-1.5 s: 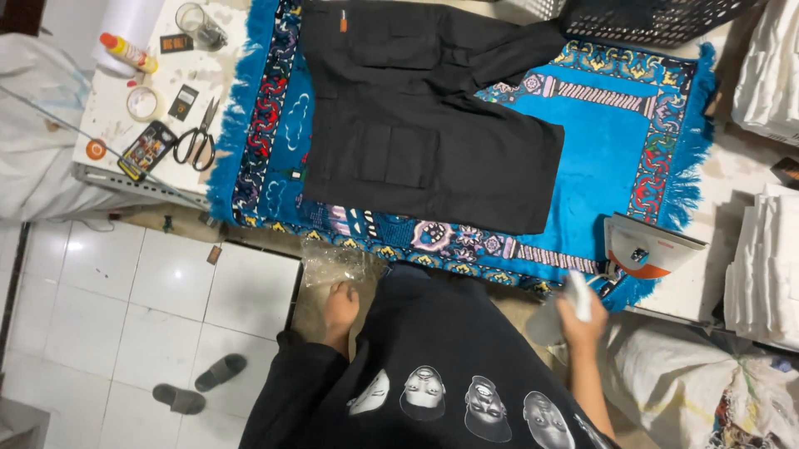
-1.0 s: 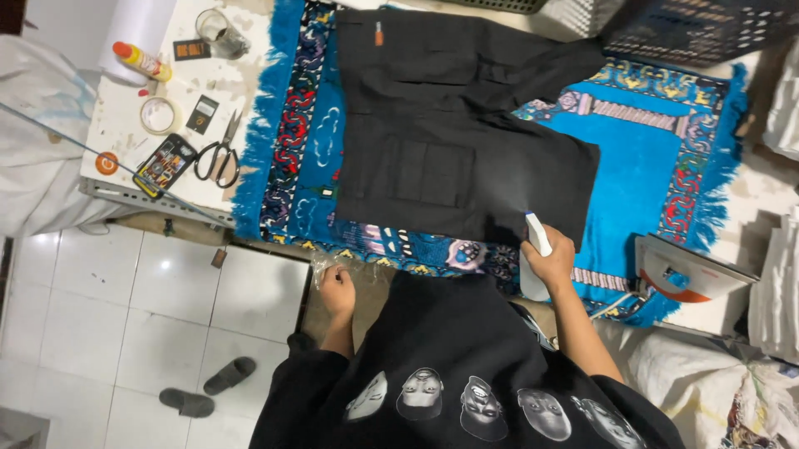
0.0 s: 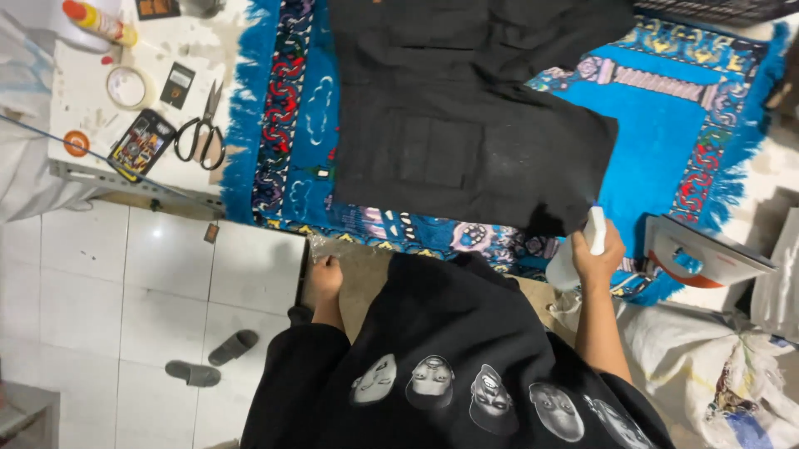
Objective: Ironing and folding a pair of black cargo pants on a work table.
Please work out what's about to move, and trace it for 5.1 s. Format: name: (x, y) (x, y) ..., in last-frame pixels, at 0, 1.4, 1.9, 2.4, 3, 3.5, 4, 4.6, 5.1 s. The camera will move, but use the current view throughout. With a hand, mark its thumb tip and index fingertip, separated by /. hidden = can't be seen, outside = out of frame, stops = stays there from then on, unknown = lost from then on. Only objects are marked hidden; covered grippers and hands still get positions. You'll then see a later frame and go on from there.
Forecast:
white spray bottle: (574, 253) outside stops
white and orange clothes iron: (699, 253) (699, 253) (692, 209) (535, 169) (544, 183) (537, 148) (516, 128) (520, 130) (567, 146)
left hand: (331, 256)/(328, 256) (511, 236)/(518, 204) (508, 233)/(506, 203) (500, 243)/(491, 209) (483, 233)/(473, 198) (472, 227)/(462, 195) stops
right hand: (578, 232)/(589, 229) (760, 303)/(776, 309) (675, 224)/(696, 216) (541, 167)/(538, 152) (557, 186)/(550, 172) (550, 149)/(551, 138) (522, 126)/(526, 110) (528, 129)/(532, 113) (577, 148)/(580, 133)

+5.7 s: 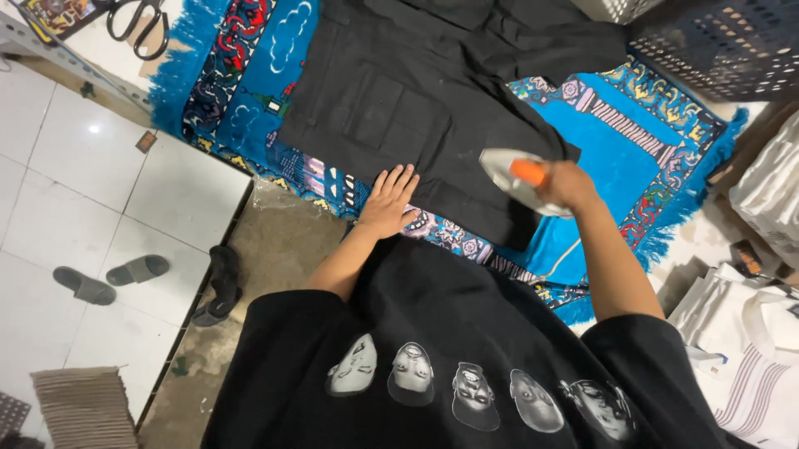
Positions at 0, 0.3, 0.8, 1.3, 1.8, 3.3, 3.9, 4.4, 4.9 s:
white and orange clothes iron: (527, 180) (525, 180) (515, 178) (528, 153) (511, 139) (633, 252) (632, 295) (635, 304) (630, 291)
left hand: (418, 211)/(418, 177) (419, 211)/(418, 176) (419, 211)/(418, 176) (417, 214)/(416, 177) (417, 214)/(417, 177) (425, 204)/(441, 192) (458, 212)/(476, 194) (468, 242)/(491, 210) (328, 138)/(316, 151)
right hand: (538, 190)/(536, 172) (543, 182)/(543, 174) (528, 181)/(530, 173) (541, 155)/(546, 142) (522, 139)/(528, 127) (633, 250)/(642, 255) (603, 293)/(632, 309) (590, 286)/(625, 304) (528, 233)/(537, 245)

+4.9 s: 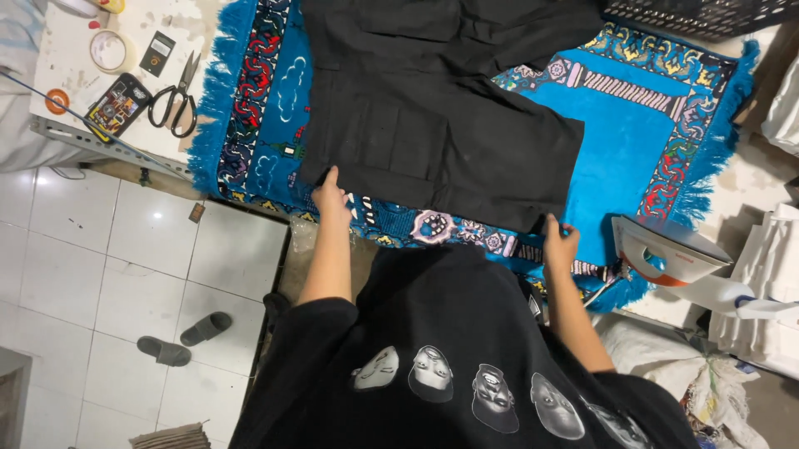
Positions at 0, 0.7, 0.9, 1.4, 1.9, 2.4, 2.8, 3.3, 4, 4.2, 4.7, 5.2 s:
black cargo pants: (439, 87) (385, 106) (374, 107) (390, 110) (428, 125) (421, 139) (415, 162) (407, 155) (492, 94) (485, 107) (482, 109) (467, 115)
left hand: (337, 165)/(330, 180) (233, 160)/(212, 171) (371, 170)/(353, 149) (454, 256)/(451, 210) (383, 225)/(344, 218) (314, 178)/(297, 168) (302, 188)/(295, 191) (282, 170)/(275, 158) unknown
right hand: (550, 214)/(564, 224) (459, 257)/(463, 265) (517, 189)/(520, 194) (551, 72)/(555, 61) (558, 164)/(562, 161) (567, 212)/(581, 191) (539, 180)/(550, 203) (496, 96)/(501, 91) (580, 194)/(602, 185) (579, 190)/(581, 186) (608, 179)/(606, 174) (533, 221)/(517, 219)

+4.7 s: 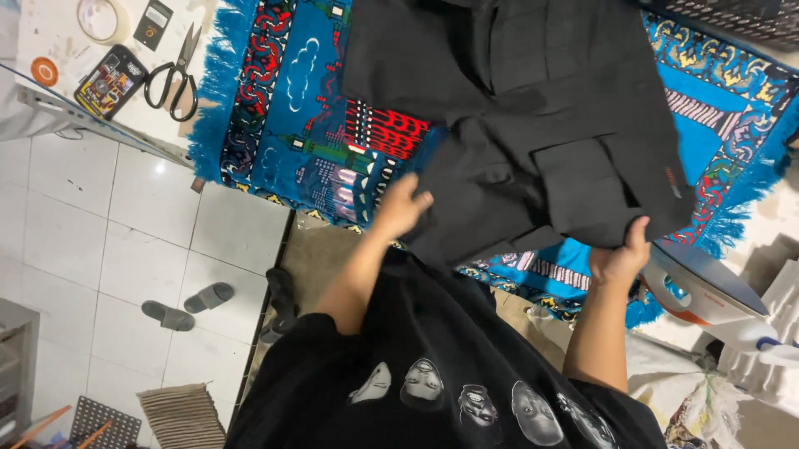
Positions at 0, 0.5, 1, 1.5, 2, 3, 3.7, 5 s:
black cargo pants: (518, 122) (500, 124) (497, 130) (496, 130) (497, 130) (485, 145) (485, 148) (502, 147)
left hand: (430, 197)/(420, 184) (372, 161)/(358, 168) (363, 170)/(350, 170) (372, 245)/(361, 215) (357, 239)/(368, 237) (372, 181)/(376, 164) (359, 169)/(373, 159) (374, 234)/(356, 237)
right hand: (649, 211)/(646, 202) (560, 246)/(542, 240) (540, 244)/(524, 252) (596, 238)/(580, 236) (581, 247)/(596, 259) (412, 292)/(406, 274) (415, 288)/(394, 270) (553, 235)/(579, 211)

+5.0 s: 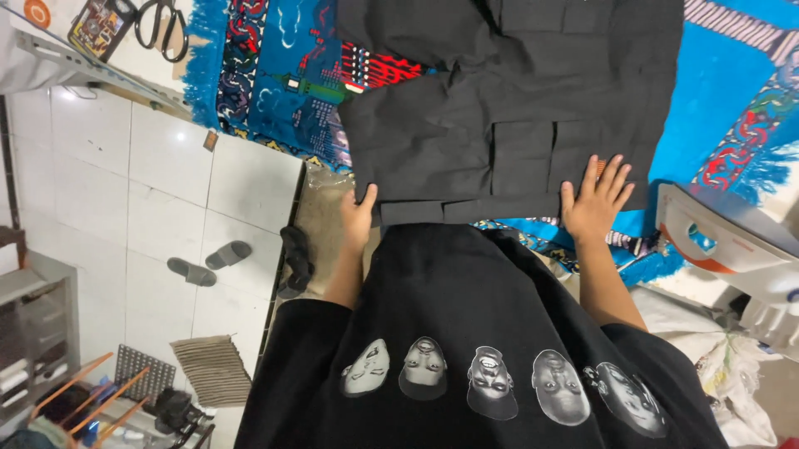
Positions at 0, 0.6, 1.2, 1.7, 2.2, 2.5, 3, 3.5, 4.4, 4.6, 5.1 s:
black cargo pants: (512, 85) (506, 65) (516, 82) (515, 56) (505, 12) (500, 23) (500, 34) (497, 20) (492, 32) (491, 22) (491, 22)
left hand: (375, 183)/(358, 188) (342, 131)/(328, 127) outside outside outside (373, 42)/(349, 9) (364, 60)/(348, 58) (378, 67)/(357, 28) outside (406, 20)/(381, 16) (395, 27)/(378, 10)
right hand: (565, 182)/(595, 154) (581, 64)/(610, 46) (669, 25)/(677, 31) (671, 6)/outside outside (639, 99)/(663, 114) (570, 95)/(617, 80) (408, 196)/(404, 153) (466, 102)/(497, 73) stops

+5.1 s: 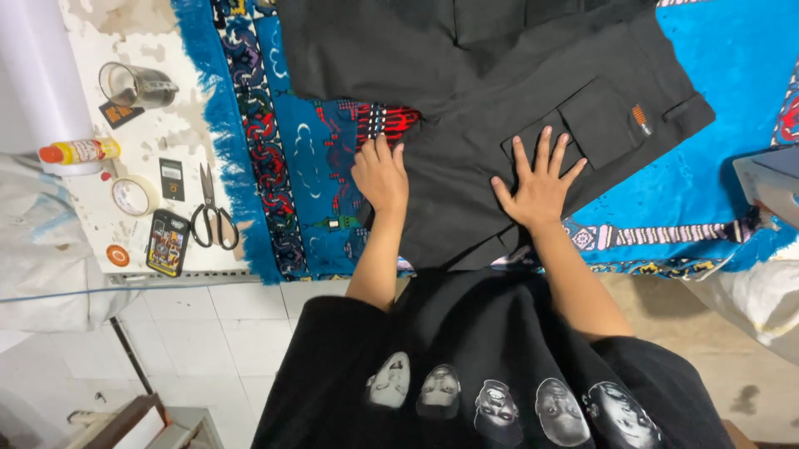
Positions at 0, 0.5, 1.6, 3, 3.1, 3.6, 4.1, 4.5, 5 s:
left hand: (402, 143)/(382, 137) (465, 143)/(455, 100) (391, 168)/(379, 165) (455, 153)/(433, 119) (448, 165)/(427, 131) (415, 186)/(401, 155) (410, 185)/(393, 156) (388, 198)/(384, 190) (405, 201)/(399, 176)
right hand: (494, 179)/(514, 136) (498, 132)/(512, 93) (451, 250)/(434, 228) (469, 175)/(479, 136) (468, 175)/(478, 135) (440, 165)/(430, 133) (419, 165)/(407, 130) (418, 165)/(406, 131) (417, 208)/(414, 173)

